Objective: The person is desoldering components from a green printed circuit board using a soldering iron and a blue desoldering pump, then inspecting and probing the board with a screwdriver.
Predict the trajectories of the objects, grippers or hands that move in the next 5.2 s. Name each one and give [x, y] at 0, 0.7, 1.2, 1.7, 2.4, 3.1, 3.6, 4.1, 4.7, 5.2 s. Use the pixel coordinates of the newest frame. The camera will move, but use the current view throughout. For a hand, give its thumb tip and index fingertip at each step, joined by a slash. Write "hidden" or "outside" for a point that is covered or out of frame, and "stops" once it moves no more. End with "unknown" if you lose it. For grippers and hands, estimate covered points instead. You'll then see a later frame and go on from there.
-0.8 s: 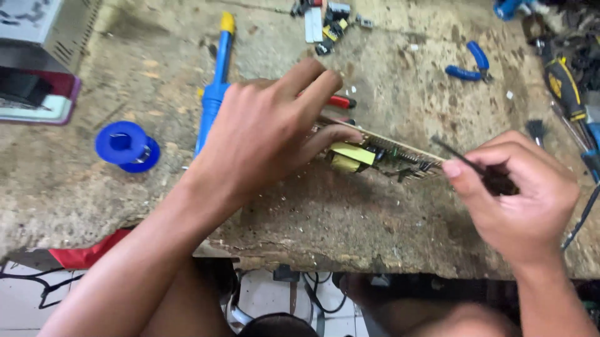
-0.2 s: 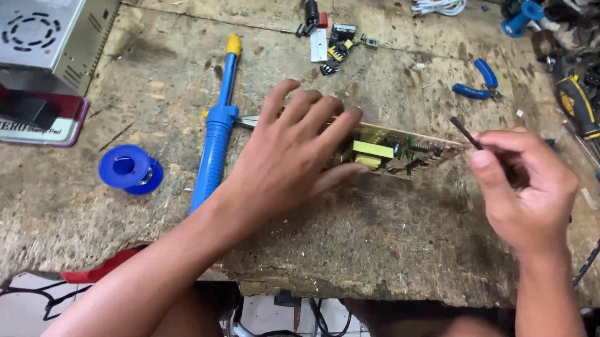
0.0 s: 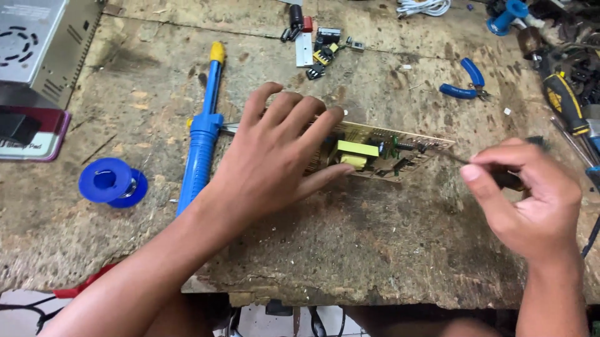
green printed circuit board: [349, 150] [349, 180] [342, 196] [343, 197] [347, 194] [351, 184] [347, 167] [344, 158] [346, 153] [349, 155]
dark-handled screwdriver: [480, 168] [473, 191] [542, 228] [469, 219] [452, 219] [476, 211] [472, 183] [465, 179] [455, 173] [460, 172]
left hand: [354, 170]/[332, 109] [337, 203]/[327, 162] [321, 197]/[321, 201] [330, 199]/[317, 209] [334, 204]/[320, 211] [349, 199]/[321, 194] [347, 190]/[320, 142] [357, 185]/[322, 120] [360, 182]/[321, 126] [362, 181]/[322, 129]
right hand: [464, 173]/[472, 169] [457, 194]/[466, 190] [515, 239]/[516, 233] [453, 218]/[466, 226] [438, 217]/[456, 223] [469, 215]/[472, 207] [458, 181]/[464, 182] [454, 171]/[465, 175] [445, 170]/[461, 176] [447, 167]/[468, 176]

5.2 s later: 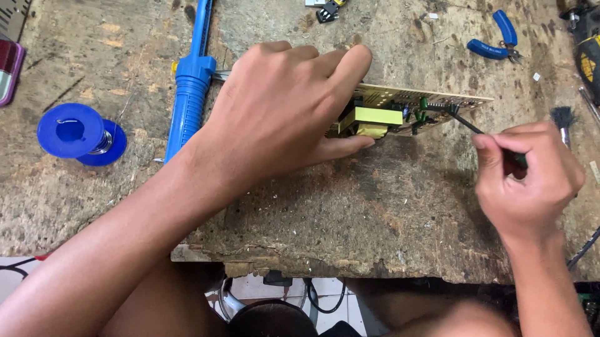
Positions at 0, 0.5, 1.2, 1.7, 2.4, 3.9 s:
green printed circuit board: [367, 110] [368, 102] [367, 96] [366, 91] [357, 103] [363, 105]
dark-handled screwdriver: [487, 139] [470, 135] [462, 128] [470, 126] [469, 145] [457, 149]
left hand: [379, 144]/[339, 75] [381, 140]/[338, 72] [380, 138]/[336, 69] [381, 127]/[335, 65] [400, 136]/[365, 84] [391, 120]/[369, 80]
right hand: [474, 133]/[495, 144] [466, 132]/[480, 147] [462, 124]/[476, 146] [462, 122]/[479, 139] [462, 142]/[473, 148] [452, 143]/[461, 159]

